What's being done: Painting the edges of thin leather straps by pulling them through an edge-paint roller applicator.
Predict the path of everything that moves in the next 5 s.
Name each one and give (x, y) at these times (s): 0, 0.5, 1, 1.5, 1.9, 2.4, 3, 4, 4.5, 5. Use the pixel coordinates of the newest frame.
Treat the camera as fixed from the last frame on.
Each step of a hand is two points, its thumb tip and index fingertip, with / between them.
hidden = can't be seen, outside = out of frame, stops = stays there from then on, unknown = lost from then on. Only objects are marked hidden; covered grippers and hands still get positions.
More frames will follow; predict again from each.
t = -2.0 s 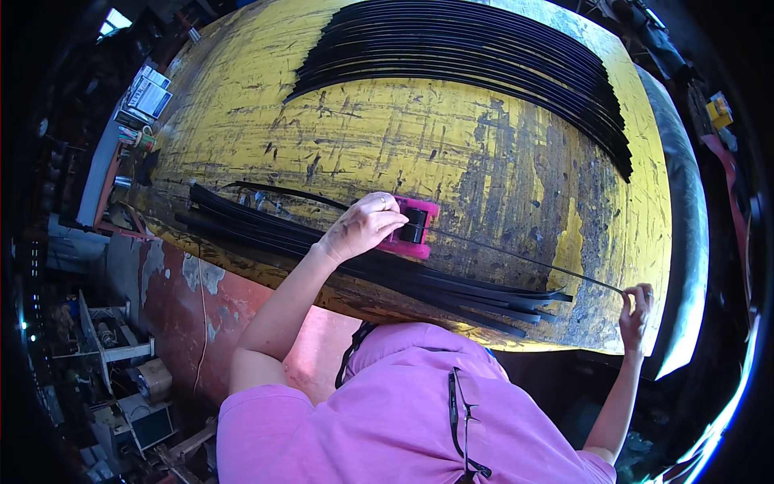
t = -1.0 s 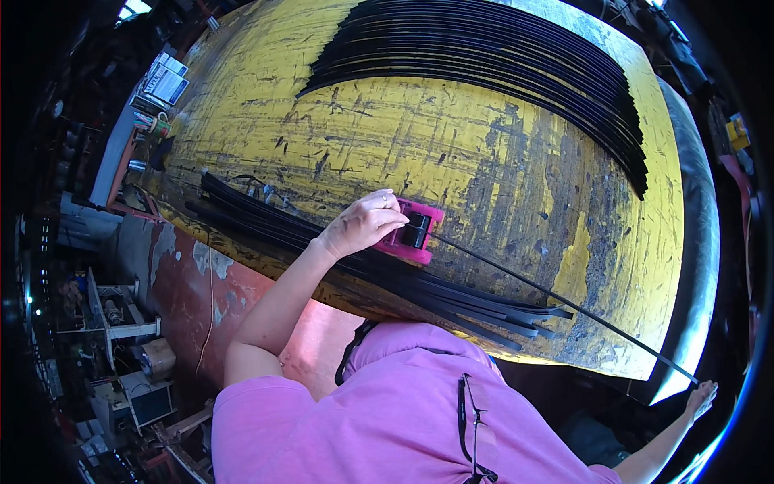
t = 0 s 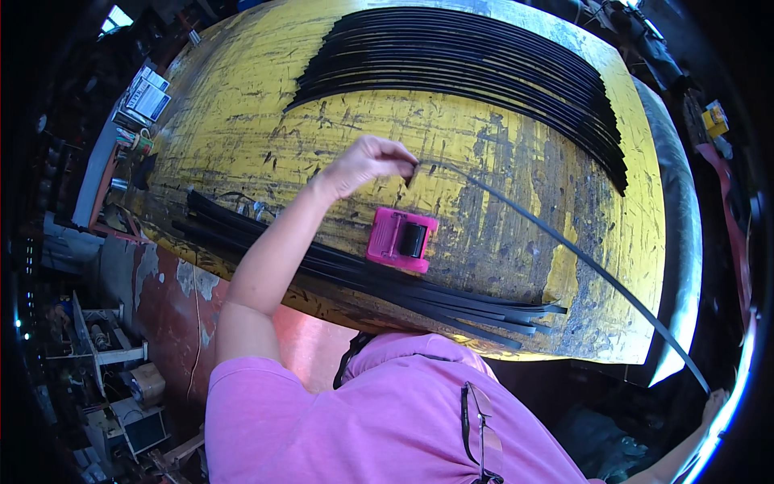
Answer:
thin black leather strap: (578, 253) (461, 181) (471, 156) (480, 114) (474, 119) (481, 122) (480, 126) (484, 128) (478, 122) (480, 123)
left hand: (408, 170)/(414, 166) (242, 106)/(244, 105) (260, 119)/(262, 121) (282, 101)/(284, 101) (292, 132)/(297, 127) (299, 142)/(271, 117) (291, 127)/(273, 100) (290, 122)/(272, 102) (288, 122)/(271, 103) (284, 123)/(269, 102)

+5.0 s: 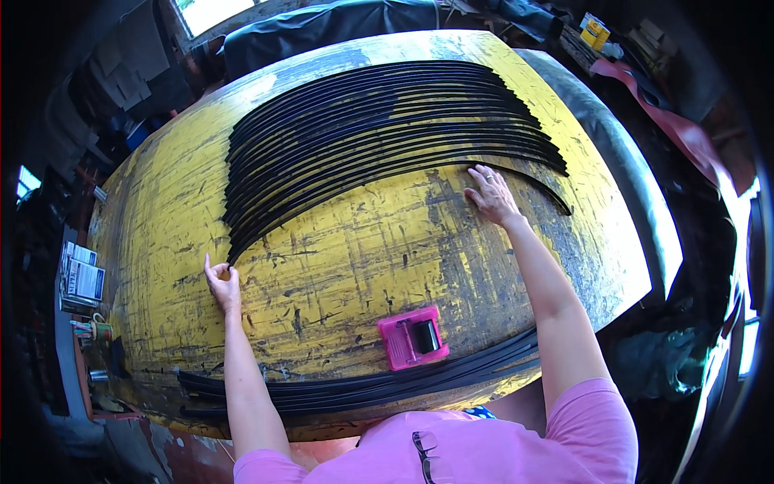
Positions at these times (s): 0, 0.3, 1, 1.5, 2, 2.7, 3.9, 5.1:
thin black leather strap: (402, 172) (402, 172) (406, 166) (399, 168) (396, 162) stops
thin black leather strap: hidden hidden hidden hidden hidden (404, 372) (272, 373) (224, 368)
left hand: (231, 269)/(206, 254) (229, 269)/(205, 254) (258, 288)/(214, 295) (268, 300)/(228, 300) (270, 297)/(229, 298) (279, 328)/(262, 313) (157, 365)/(173, 372) (365, 345)/(364, 332)
right hand: (468, 190)/(473, 170) (507, 195)/(511, 176) (565, 203)/(572, 185) (563, 182)/(569, 163) (565, 194)/(569, 182) (548, 333)/(546, 323) (589, 281)/(584, 273) (390, 339)/(385, 331)

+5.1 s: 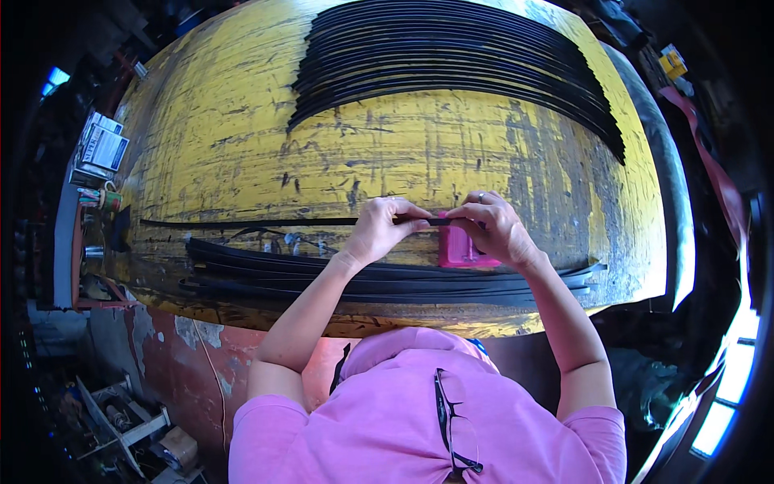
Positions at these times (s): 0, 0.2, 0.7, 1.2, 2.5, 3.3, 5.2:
thin black leather strap: (260, 223) (276, 221) (294, 223) (303, 224) (430, 232) (553, 241) (591, 201)
left hand: (429, 229)/(430, 216) (446, 234)/(446, 223) (457, 242)/(462, 234) (464, 241)/(470, 235) (475, 237)/(481, 232) (472, 239)/(477, 233) (439, 168)/(443, 159)
right hand: (458, 227)/(454, 218) (470, 234)/(469, 229) (479, 243)/(481, 237) (487, 244)/(488, 237) (604, 247)/(607, 243) (668, 258)/(670, 258) (713, 275)/(715, 277)

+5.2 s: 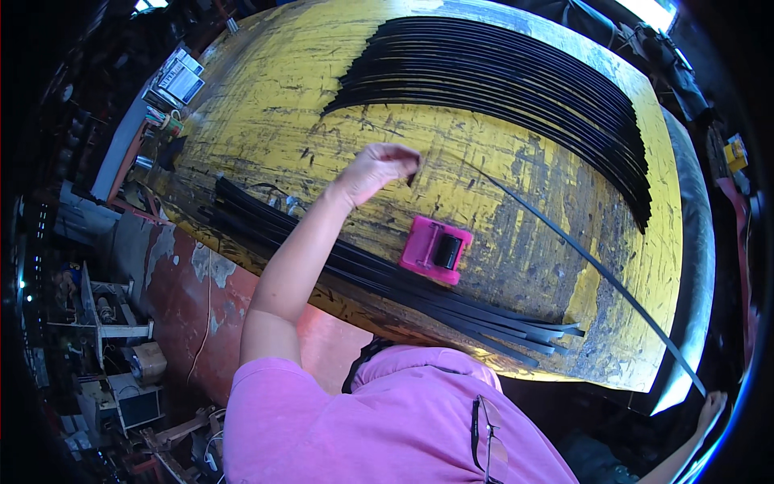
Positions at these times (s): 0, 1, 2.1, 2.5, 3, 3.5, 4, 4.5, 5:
thin black leather strap: (587, 257) (478, 185) (505, 139) (511, 143) (511, 145) (506, 146) (504, 144) (505, 137) (507, 136)
left hand: (414, 170)/(420, 164) (268, 130)/(273, 129) (324, 144)/(329, 142) (327, 153)/(305, 129) (325, 141)/(309, 112) (325, 127)/(311, 104) (323, 127)/(312, 103) (321, 127)/(310, 104) (318, 127)/(305, 103)
right hand: (709, 390)/(710, 392) (664, 304)/(662, 296) (631, 266)/(629, 266) (521, 195)/(525, 179) (361, 152)/(363, 130) (376, 138)/(387, 119) (438, 143)/(454, 123) (492, 151)/(511, 136) (543, 172)/(562, 162)

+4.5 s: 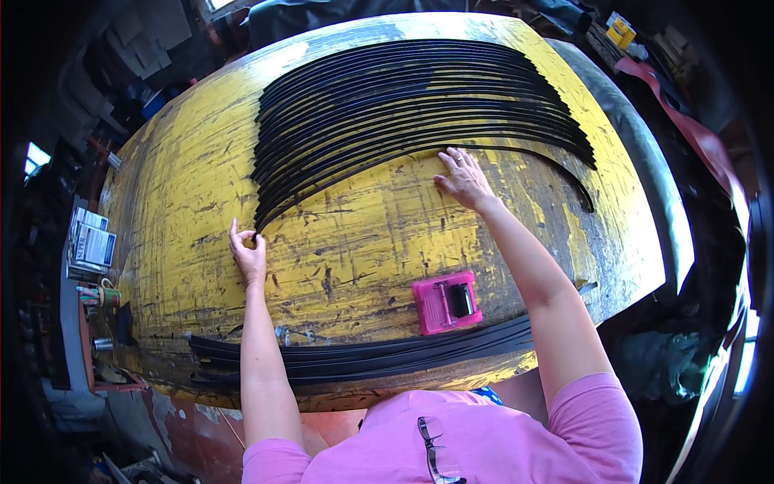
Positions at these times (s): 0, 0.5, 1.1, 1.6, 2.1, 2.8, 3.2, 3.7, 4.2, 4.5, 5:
thin black leather strap: (423, 148) (425, 145) (448, 142) (446, 144) (439, 147) (429, 140) stops
thin black leather strap: hidden hidden hidden hidden hidden hidden (428, 338) (365, 346) (313, 307) (242, 322) (246, 319)
left hand: (258, 237)/(234, 218) (254, 238)/(229, 220) (257, 242)/(222, 243) (265, 251)/(229, 256) (266, 253)/(230, 256) (266, 252)/(239, 251) (269, 290)/(274, 302) (551, 327)/(546, 310) (292, 306)/(310, 322) (134, 301)/(144, 329) (137, 286)/(133, 286)
right hand: (435, 177)/(444, 152) (488, 169)/(498, 150) (586, 214)/(600, 195) (592, 186)/(599, 167) (590, 177)/(598, 160) (583, 256)/(585, 245) (577, 306)/(579, 300) (600, 311)/(601, 300) (659, 248)/(660, 240) (630, 231)/(627, 221) (441, 282)/(430, 276)

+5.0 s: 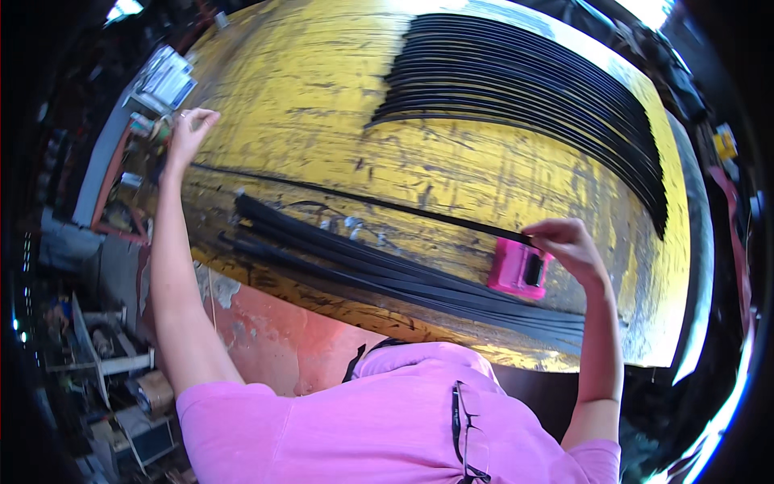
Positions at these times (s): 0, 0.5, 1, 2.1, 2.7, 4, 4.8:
thin black leather strap: (333, 191) (367, 200) (370, 203) (419, 225) (468, 250) (575, 305) (631, 334)
left hand: (222, 115)/(215, 115) (517, 257)/(522, 247) (511, 269)/(518, 266) (522, 272)/(526, 270) (523, 273)/(524, 270) unknown
right hand: (537, 242)/(529, 233) (534, 258)/(529, 241) (526, 279)/(531, 272) (568, 288)/(572, 285) (618, 308)/(621, 304) (693, 360)/(694, 360) (719, 392)/(719, 391)

